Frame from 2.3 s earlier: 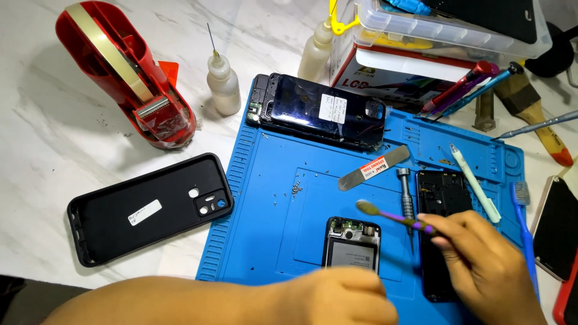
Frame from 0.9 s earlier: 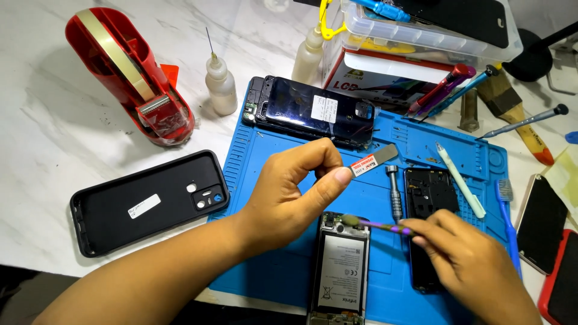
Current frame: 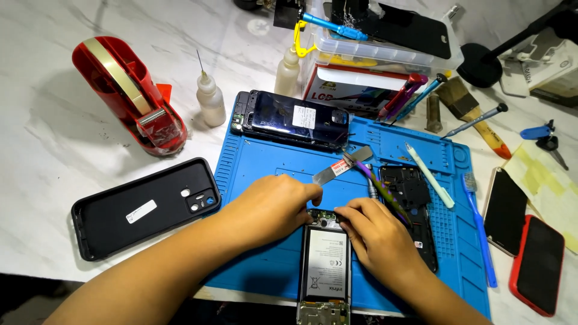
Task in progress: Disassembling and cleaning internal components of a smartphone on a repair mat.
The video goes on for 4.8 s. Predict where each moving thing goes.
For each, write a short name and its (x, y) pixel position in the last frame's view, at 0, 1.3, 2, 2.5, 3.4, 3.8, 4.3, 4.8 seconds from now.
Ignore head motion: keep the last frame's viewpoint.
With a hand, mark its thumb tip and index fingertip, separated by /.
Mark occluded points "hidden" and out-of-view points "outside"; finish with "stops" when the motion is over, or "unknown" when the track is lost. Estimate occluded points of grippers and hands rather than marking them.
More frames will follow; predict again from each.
black smartphone with exposed battery: (325, 269) (330, 277) (367, 266) (363, 287) (370, 273) stops
left hand: (306, 217)/(312, 205) (324, 238)/(326, 218) (362, 269)/(384, 248) (368, 307)/(396, 278) (368, 281)/(387, 252) (359, 289)/(348, 230) (360, 294)/(342, 241) (357, 292)/(330, 238)
right hand: (342, 223)/(337, 210) (356, 228)/(346, 217) (416, 262)/(414, 248) (407, 281)/(426, 270) (410, 276)/(426, 252) (400, 284)/(419, 251) (403, 282)/(419, 254) (405, 288)/(420, 257)

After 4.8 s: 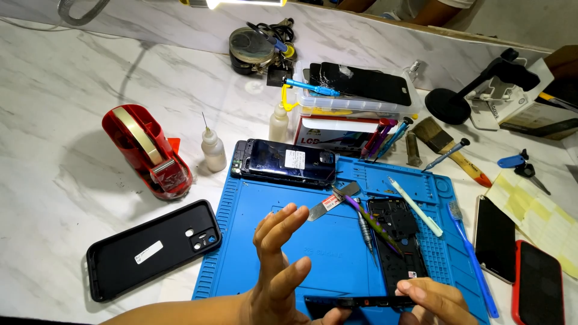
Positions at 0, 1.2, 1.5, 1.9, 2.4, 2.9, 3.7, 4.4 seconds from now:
black smartphone with exposed battery: (357, 307) (357, 307) (356, 306) (357, 305) (356, 287) (356, 282) (357, 290) (358, 294)
left hand: (339, 315)/(308, 263) (340, 315)/(301, 271) (337, 314)/(302, 270) (339, 314)/(310, 270) (343, 288)/(313, 236) (346, 284)/(342, 275) (346, 288)/(340, 286) (350, 298)/(341, 295)
right hand: (401, 322)/(410, 287) (399, 320)/(410, 287) (400, 324)/(411, 286) outside/(411, 286) (393, 301)/(422, 298) (390, 301)/(419, 295) (389, 307)/(415, 303) (387, 317)/(408, 308)

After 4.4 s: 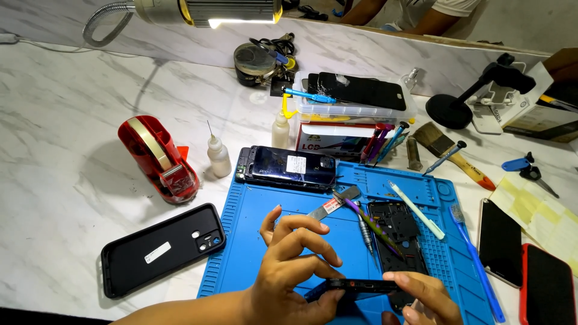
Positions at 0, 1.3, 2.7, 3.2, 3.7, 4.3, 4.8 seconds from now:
black smartphone with exposed battery: (354, 290) (354, 290) (348, 262) (352, 265) (356, 264) stops
left hand: (343, 289)/(335, 287) (345, 289)/(334, 287) (342, 255)/(354, 227) (352, 272)/(357, 230) (355, 273)/(349, 212) (356, 276)/(349, 212) (350, 280)/(346, 210)
right hand: (386, 315)/(404, 305) (384, 312)/(404, 303) (355, 293)/(344, 303) (389, 272)/(381, 267) (379, 283)/(384, 272) stops

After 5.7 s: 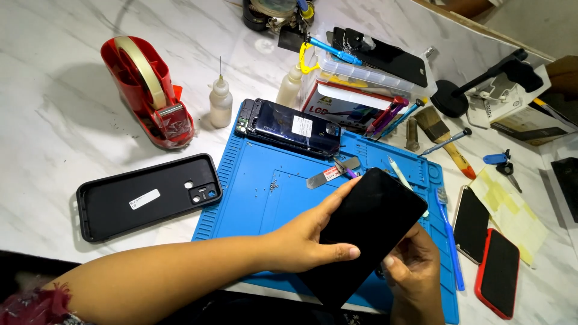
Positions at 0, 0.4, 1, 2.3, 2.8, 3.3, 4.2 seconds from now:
black smartphone with exposed battery: (363, 235) (364, 236) (358, 239) (355, 222) (362, 219) (338, 240) (324, 264)
left hand: (358, 252)/(362, 178) (358, 252)/(362, 178) (360, 254)/(360, 183) (354, 228)/(349, 164) (349, 232)/(355, 167) (311, 161)/(324, 137) (313, 176)/(329, 154)
right hand: (385, 253)/(394, 246) (385, 254)/(395, 246) (382, 256)/(393, 249) (390, 239)/(381, 219) (364, 228)/(380, 204) (350, 231)/(350, 217) outside

